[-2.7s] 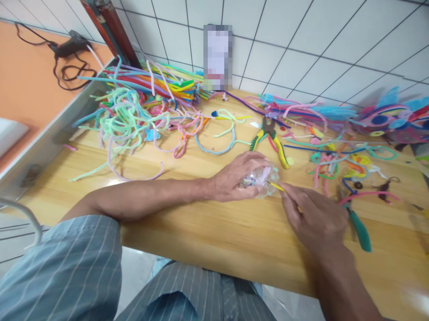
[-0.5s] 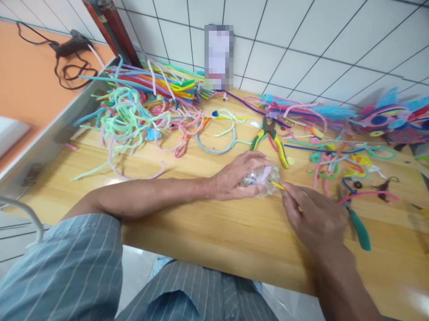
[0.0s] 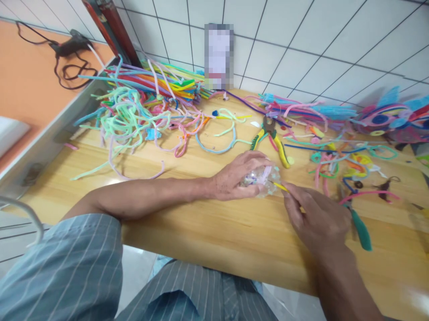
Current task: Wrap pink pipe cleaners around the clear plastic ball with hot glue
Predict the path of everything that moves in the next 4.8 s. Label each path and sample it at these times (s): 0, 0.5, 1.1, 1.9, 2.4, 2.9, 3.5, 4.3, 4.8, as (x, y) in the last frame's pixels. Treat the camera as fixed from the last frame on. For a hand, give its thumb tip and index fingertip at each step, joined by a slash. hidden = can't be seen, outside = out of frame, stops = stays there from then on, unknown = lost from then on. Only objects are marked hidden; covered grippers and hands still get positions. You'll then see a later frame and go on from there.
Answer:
clear plastic ball with pink pipe cleaner: (263, 178) (263, 178) (262, 178) (264, 179) (261, 179) (260, 178) (262, 179) (261, 178) (265, 163)
yellow utility knife: (283, 188) (281, 187) (280, 187) (322, 190) outside (421, 209) (387, 220) stops
left hand: (260, 191)/(277, 166) (260, 192)/(276, 167) (260, 191)/(276, 167) (260, 191)/(276, 167) (260, 190)/(275, 168) (260, 188)/(274, 168) (259, 190)/(275, 168) (261, 190)/(274, 167) (262, 173)/(271, 143)
right hand: (287, 191)/(280, 181) (285, 190)/(279, 184) (285, 191)/(281, 185) (295, 188)/(300, 177) outside/(416, 190) unknown

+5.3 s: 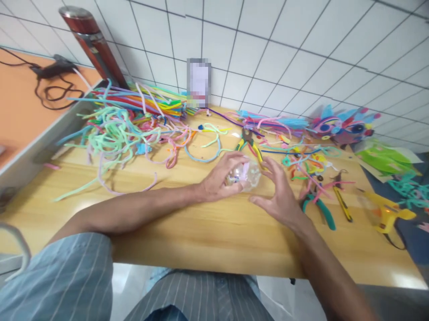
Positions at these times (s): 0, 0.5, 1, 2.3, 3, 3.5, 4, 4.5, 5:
clear plastic ball with pink pipe cleaner: (244, 175) (245, 181) (244, 181) (246, 155) (255, 153) (254, 153) (255, 151) (256, 147) (256, 152)
left hand: (244, 186)/(251, 162) (246, 194)/(253, 168) (244, 182)/(248, 169) (246, 161)/(239, 135) (257, 167)/(251, 136) (253, 166)/(257, 137) (253, 164)/(251, 134) (252, 162)/(249, 130) (251, 166)/(252, 136)
right hand: (247, 197)/(267, 158) (237, 193)/(254, 161) (235, 193)/(251, 162) (271, 172)/(281, 156) (255, 176)/(268, 157) (254, 168)/(268, 147) (256, 164)/(267, 151) (307, 172)/(309, 166) (346, 216)/(344, 214)

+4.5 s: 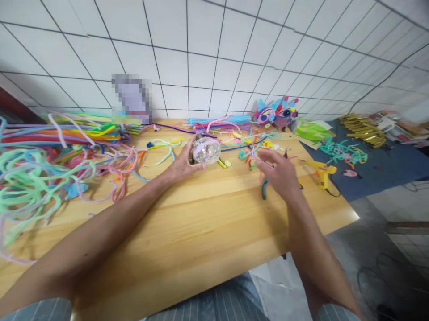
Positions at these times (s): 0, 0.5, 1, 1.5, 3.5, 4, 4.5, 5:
yellow utility knife: (292, 176) (292, 176) (302, 180) (314, 167) (298, 178) stops
pink pipe cleaner: (282, 163) (282, 163) (282, 163) (282, 163) (282, 163) (285, 157) (289, 151) (277, 167)
left hand: (207, 166)/(199, 136) (209, 169)/(202, 140) (210, 163)/(201, 139) (208, 158)/(200, 140) (258, 155)/(254, 170) (262, 162)/(254, 175) (257, 159)/(250, 172) (270, 157)/(266, 161)
right hand: (255, 160)/(256, 154) (298, 185)/(298, 185) (305, 190)/(305, 190) (314, 176)/(312, 178) (262, 159)/(258, 174) (256, 157)/(259, 163) (283, 139)/(287, 149) (281, 157)/(280, 157)

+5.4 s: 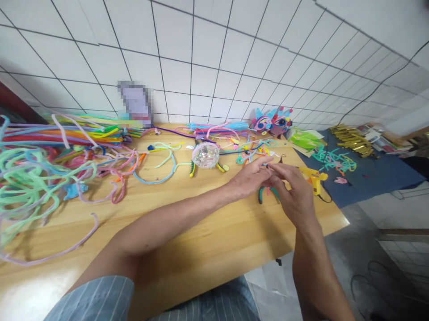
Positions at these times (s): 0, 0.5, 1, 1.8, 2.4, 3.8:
left hand: (278, 171)/(277, 160) (283, 186)/(286, 184) (270, 199)/(268, 200) (285, 204)/(288, 196) (257, 192)/(245, 190) (242, 195)/(240, 209)
right hand: (272, 175)/(268, 166) (365, 185)/(357, 190) (410, 264)/(403, 257) (285, 197)/(284, 179) (265, 207)/(262, 186) (363, 196)/(326, 188)

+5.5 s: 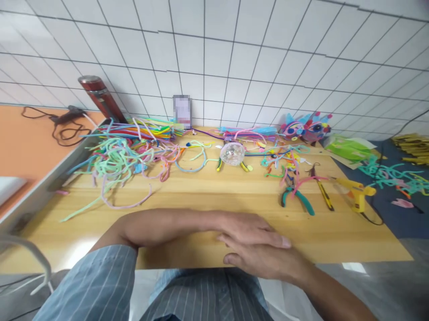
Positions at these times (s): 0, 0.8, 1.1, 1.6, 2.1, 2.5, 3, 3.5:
left hand: (291, 249)/(272, 255) (236, 166)/(232, 145) (237, 172)/(234, 148) (237, 174)/(230, 149) (234, 170)/(229, 148) stops
right hand: (226, 247)/(223, 236) (237, 162)/(244, 153) (240, 164)/(246, 153) (237, 168)/(242, 155) (235, 168)/(242, 153) (235, 168)/(243, 154) (317, 161)/(316, 164) (299, 173)/(300, 178)

